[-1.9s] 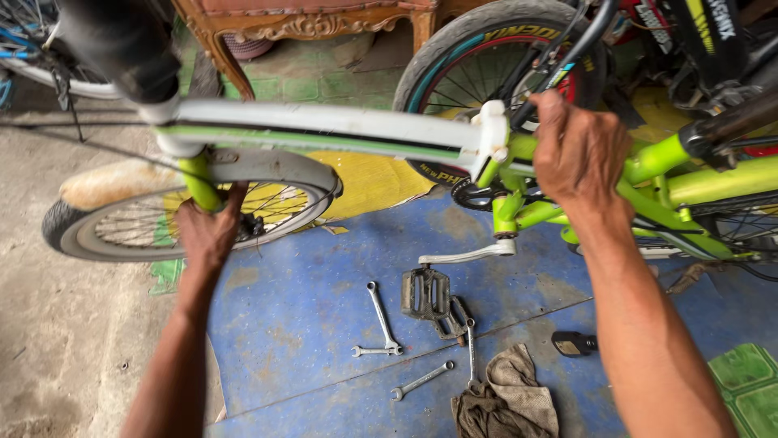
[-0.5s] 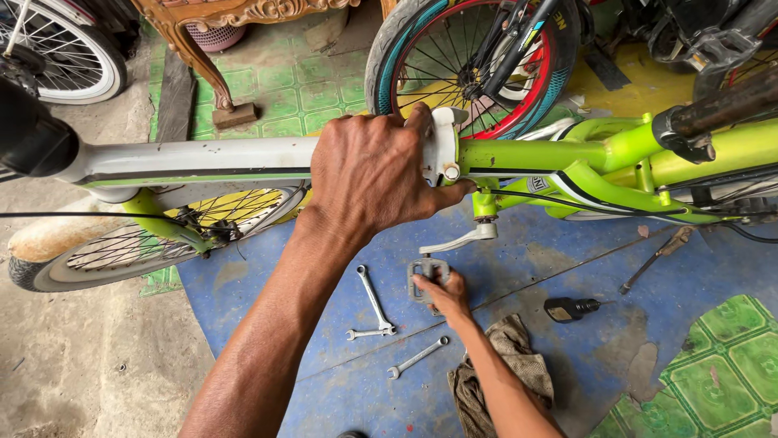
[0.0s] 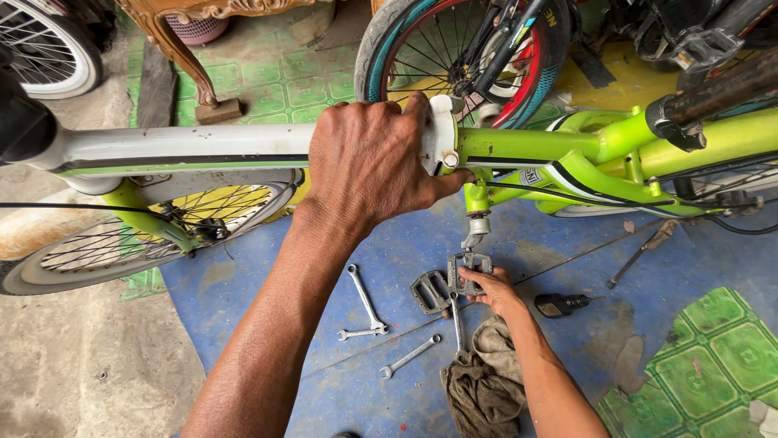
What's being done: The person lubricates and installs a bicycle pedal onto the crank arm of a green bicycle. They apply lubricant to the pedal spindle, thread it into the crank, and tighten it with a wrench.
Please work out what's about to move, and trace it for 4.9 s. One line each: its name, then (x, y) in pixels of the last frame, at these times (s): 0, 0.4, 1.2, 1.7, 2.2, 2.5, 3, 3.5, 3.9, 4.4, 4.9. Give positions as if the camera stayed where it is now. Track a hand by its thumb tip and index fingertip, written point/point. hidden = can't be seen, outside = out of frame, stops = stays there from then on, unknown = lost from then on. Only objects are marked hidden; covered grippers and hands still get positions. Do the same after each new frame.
green and white folding bicycle: (447, 146) (446, 147) (435, 135) (444, 140) (450, 141) (451, 147) (441, 141) (440, 147) (446, 147) stops
gray pedal with silver crank arm: (469, 274) (498, 271) (583, 263) (444, 280) (435, 277) (509, 272) (581, 269) (401, 282) (472, 275) (482, 272) (481, 271)
left hand: (466, 179)/(405, 129) (464, 178)/(404, 122) (462, 172)/(398, 118) (470, 181)/(407, 103) (469, 180)/(408, 103) (467, 183)/(412, 99) (467, 180)/(407, 110) (466, 185)/(405, 107) (467, 181)/(408, 111) (467, 180)/(407, 113) (468, 178)/(403, 115)
right hand: (447, 259)/(452, 264) (478, 259)/(483, 262) (582, 254)/(582, 254) (442, 274)/(441, 270) (413, 259)/(418, 265) (487, 253)/(494, 260) (570, 263)/(574, 266) (385, 269)/(388, 273) (446, 257)/(453, 265) (489, 248)/(487, 250) (481, 251)/(479, 250)

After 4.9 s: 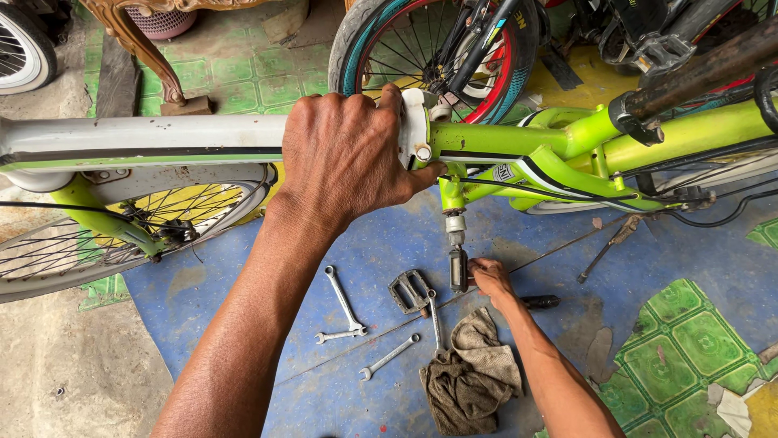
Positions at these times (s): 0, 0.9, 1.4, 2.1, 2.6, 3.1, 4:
green and white folding bicycle: (419, 140) (426, 127) (421, 115) stops
dark gray spare pedal: (411, 291) (411, 291) (411, 291) (411, 291) (411, 291) (402, 290) (373, 275)
black lubricant bottle: (540, 302) (540, 302) (540, 302) (537, 303) (532, 296) (487, 332) (466, 297)
left hand: (443, 175)/(376, 111) (442, 164)/(376, 114) (458, 157)/(403, 20) (406, 255)/(423, 243) (393, 309)/(423, 281) (402, 308)/(420, 293) (390, 266)/(387, 254)
right hand: (458, 249)/(456, 248) (436, 321)/(447, 322) (434, 330)/(450, 328) (518, 311)/(538, 271) (512, 305)/(517, 288) (490, 356)/(483, 326) (468, 323)/(459, 289)

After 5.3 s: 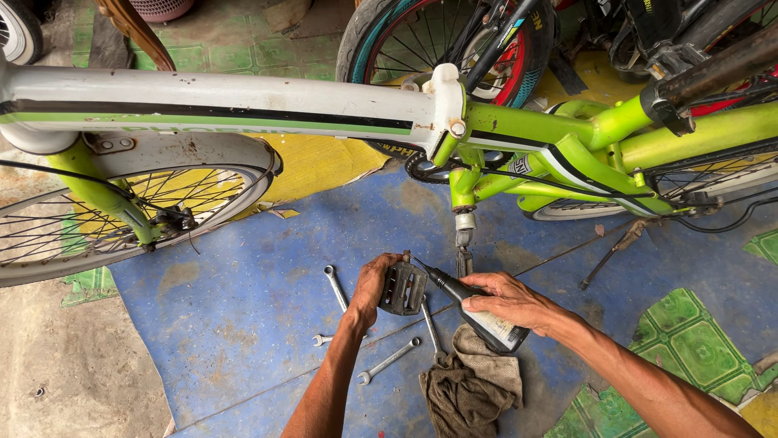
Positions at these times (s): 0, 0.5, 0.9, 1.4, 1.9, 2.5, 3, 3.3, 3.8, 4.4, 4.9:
dark gray spare pedal: (402, 288) (403, 289) (403, 288) (405, 287) (406, 285) (409, 283) (409, 279) (409, 280) (417, 268) (446, 267) (459, 278)
black lubricant bottle: (484, 314) (486, 312) (486, 313) (482, 314) (558, 291) (622, 346) (614, 354) (628, 356) stops
left hand: (390, 256)/(407, 260) (392, 255)/(408, 260) (389, 253)/(408, 260) (390, 251)/(406, 264) (408, 262)/(410, 262) (412, 264)/(415, 262) (411, 262)/(412, 261) (411, 261)/(412, 260) (416, 251)/(412, 252) (435, 254)/(428, 257) (451, 261)/(447, 265)
right hand: (464, 308)/(457, 288) (466, 308)/(459, 288) (466, 309)/(457, 289) (466, 312)/(460, 285) (538, 295)/(545, 277) (604, 350)/(609, 325) (602, 366)/(608, 329) (637, 356)/(642, 323) (599, 287)/(600, 271) (440, 288)/(459, 236) (452, 273)/(450, 259)

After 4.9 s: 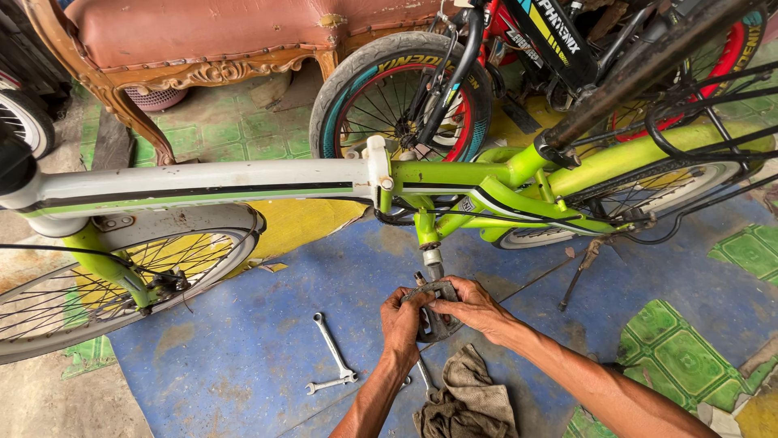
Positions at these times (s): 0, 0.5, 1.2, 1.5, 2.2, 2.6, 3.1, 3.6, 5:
dark gray spare pedal: (434, 310) (444, 321) (444, 324) (443, 325) (443, 326) (442, 320) (438, 362) (445, 367) (362, 295)
left hand: (426, 295)/(423, 300) (436, 303)/(431, 311) (437, 305)/(429, 315) (436, 306)/(429, 316) (437, 307)/(430, 317) (433, 328)/(394, 335) (396, 325)/(373, 304) (373, 333)/(354, 315) (374, 285)/(352, 289)
right hand: (426, 306)/(425, 293) (435, 313)/(433, 304) (437, 311)/(432, 311) (437, 312)/(432, 312) (436, 309)/(432, 315) (433, 304)/(429, 306) (416, 352)/(418, 335) (429, 356)/(433, 356) (396, 288)/(392, 259)

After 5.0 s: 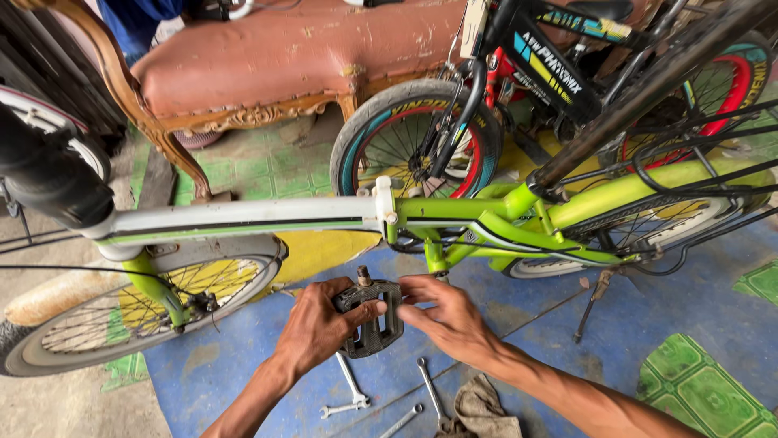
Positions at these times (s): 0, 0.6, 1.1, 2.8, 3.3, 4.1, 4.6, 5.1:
green and white folding bicycle: (387, 211) (387, 211) (387, 211) (387, 211) (371, 202) (350, 190) (378, 203) (359, 237)
dark gray spare pedal: (371, 318) (349, 229) (381, 381) hidden (394, 423) stops
dirty brown rag: (480, 414) (480, 414) outside hidden hidden hidden outside outside
left hand: (382, 309)/(362, 313) (353, 212)/(339, 228) (397, 384)/(377, 375) (20, 102)/outside unknown
right hand: (402, 312)/(400, 286) (622, 227)/(617, 219) (482, 425)/(479, 388) unknown

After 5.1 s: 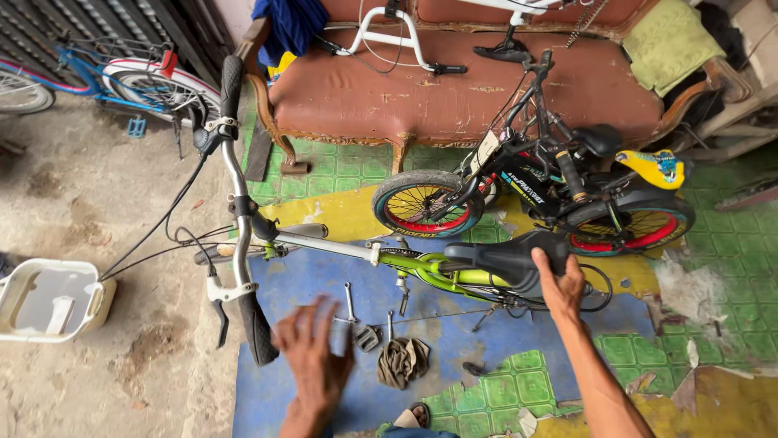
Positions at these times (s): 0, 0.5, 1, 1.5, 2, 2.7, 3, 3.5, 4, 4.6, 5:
green and white folding bicycle: (374, 254) (354, 254) (318, 256) (252, 288) (152, 342) (87, 384) (105, 394) (88, 420) (86, 422) (105, 413) (103, 404)
left hand: (350, 322)/(335, 300) (324, 302)/(308, 286) (213, 330)/(210, 304) (155, 347)/(153, 323) outside outside outside (89, 418)/(27, 437) (104, 424)/outside (199, 355)/(174, 358) (186, 351)/(157, 362)
right hand: (537, 252)/(549, 248) (501, 236)/(520, 238) (453, 228)/(479, 229) (352, 228)/(380, 223) (213, 264)/(265, 242) (150, 332)/(207, 302) (152, 363)/(207, 323) (130, 414)/(186, 358) (344, 309)/(358, 296) (259, 326)/(260, 304) (319, 240)/(313, 230)

